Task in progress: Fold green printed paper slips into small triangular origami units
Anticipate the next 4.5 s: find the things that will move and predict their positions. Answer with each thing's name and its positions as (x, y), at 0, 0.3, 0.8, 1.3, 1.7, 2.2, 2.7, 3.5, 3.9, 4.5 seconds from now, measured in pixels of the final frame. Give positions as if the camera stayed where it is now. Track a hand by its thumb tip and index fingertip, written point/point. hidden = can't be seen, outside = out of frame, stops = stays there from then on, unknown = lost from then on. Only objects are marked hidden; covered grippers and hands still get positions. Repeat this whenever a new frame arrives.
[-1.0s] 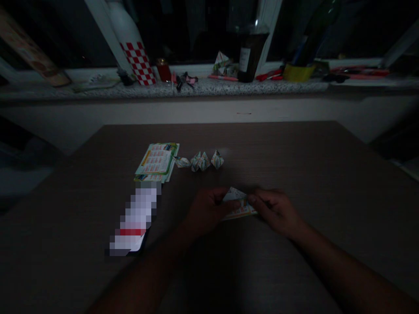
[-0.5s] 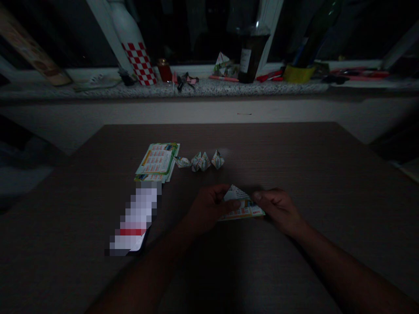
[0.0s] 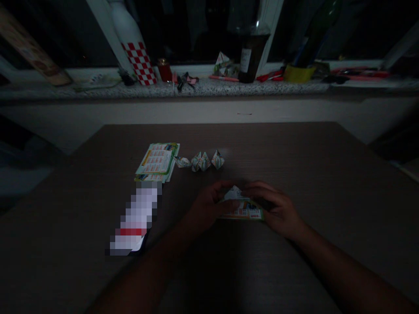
left hand: (242, 206)/(236, 187) (244, 203)/(242, 190) (227, 207)/(236, 187) (229, 210)/(229, 199) (230, 211)/(228, 202) (231, 210)/(231, 210) (230, 204)/(229, 205) (230, 201)/(227, 201) (231, 201)/(227, 201) (241, 202)/(226, 201)
right hand: (249, 208)/(242, 196) (251, 203)/(246, 198) (246, 200)/(236, 199) (244, 205)/(239, 195) (247, 215)/(242, 210) (248, 211)/(240, 212) (244, 203)/(235, 200) (238, 203)/(234, 199) (247, 204)/(238, 199) (256, 204)/(241, 200)

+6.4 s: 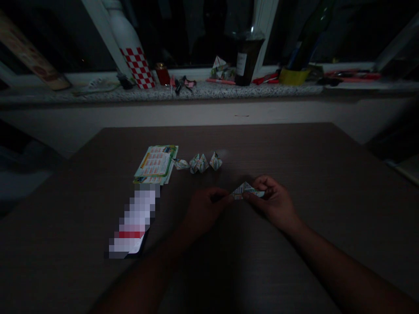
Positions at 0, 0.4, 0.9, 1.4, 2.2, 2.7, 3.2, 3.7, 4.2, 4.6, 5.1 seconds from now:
folded green printed paper slip: (245, 191) (245, 189) (237, 182) (238, 184) (238, 185) (236, 185) (237, 191) (237, 197) (239, 199) (239, 198) (239, 202)
left hand: (234, 197)/(232, 200) (233, 194)/(234, 200) (226, 187)/(227, 193) (228, 188)/(228, 195) (228, 189)/(222, 180) (225, 191)/(224, 190) (228, 194)/(227, 191) (236, 208)/(239, 205) (235, 205)/(236, 205) (234, 199)/(234, 188) (232, 196)/(231, 198)
right hand: (244, 194)/(255, 191) (245, 194)/(253, 187) (250, 189)/(248, 179) (251, 185)/(250, 196) (254, 185)/(252, 177) (254, 188)/(251, 184) (247, 198)/(243, 189) (243, 207)/(236, 191) (247, 204)/(241, 188) (243, 200)/(240, 199) (243, 206)/(238, 205)

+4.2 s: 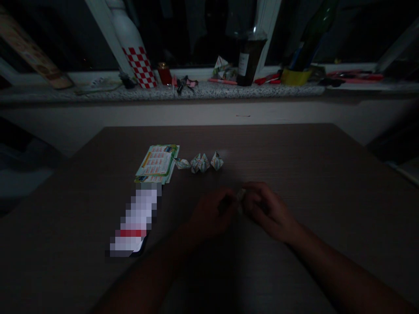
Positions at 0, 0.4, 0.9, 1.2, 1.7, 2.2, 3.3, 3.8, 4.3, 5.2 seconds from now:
folded green printed paper slip: (240, 199) (241, 198) (241, 202) (241, 205) (238, 202) (244, 211) (243, 193) (240, 194) stops
left hand: (236, 205)/(237, 204) (235, 198)/(235, 188) (233, 196)/(232, 198) (236, 199)/(235, 200) (233, 195)/(232, 199) (238, 201)/(236, 207) (233, 193)/(234, 195) (234, 195)/(232, 200) (228, 197)/(231, 189) (232, 203)/(229, 200)
right hand: (248, 204)/(243, 188) (245, 199)/(241, 199) (244, 206)/(240, 205) (247, 209)/(241, 210) (239, 202)/(235, 205) (244, 199)/(242, 210) (243, 196)/(246, 198) (247, 191)/(244, 188) (249, 195)/(249, 195) (252, 201)/(249, 199)

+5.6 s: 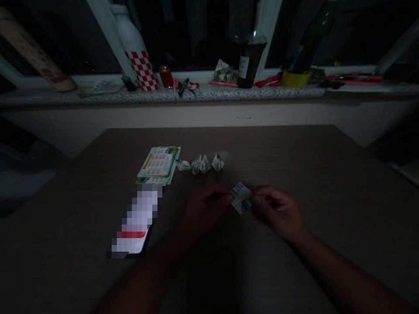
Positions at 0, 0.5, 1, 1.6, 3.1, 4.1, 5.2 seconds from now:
left hand: (231, 197)/(231, 197) (235, 197)/(233, 199) (241, 202)/(239, 195) (239, 201)/(239, 198) (235, 198)/(225, 198) (235, 198)/(226, 195) (229, 206)/(233, 191)
right hand: (253, 197)/(250, 201) (250, 197)/(252, 202) (246, 198)/(253, 203) (242, 201)/(249, 192) (249, 197)/(248, 194) (250, 194)/(244, 189) (247, 196)/(246, 193)

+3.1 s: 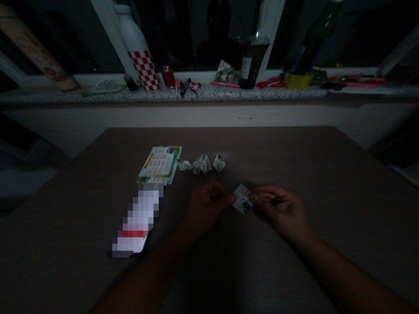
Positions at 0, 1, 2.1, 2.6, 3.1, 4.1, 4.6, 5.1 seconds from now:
left hand: (237, 199)/(226, 198) (237, 198)/(228, 196) (230, 207)/(235, 192) (230, 207)/(235, 199) (232, 200)/(232, 195) (237, 200)/(232, 196) (236, 196)/(237, 201) (238, 198)/(240, 203)
right hand: (251, 197)/(250, 194) (251, 195)/(246, 190) (249, 196)/(248, 194) (252, 194)/(248, 186) (252, 198)/(250, 197) (249, 196)/(255, 202) (244, 206)/(249, 205) (239, 210)/(244, 224)

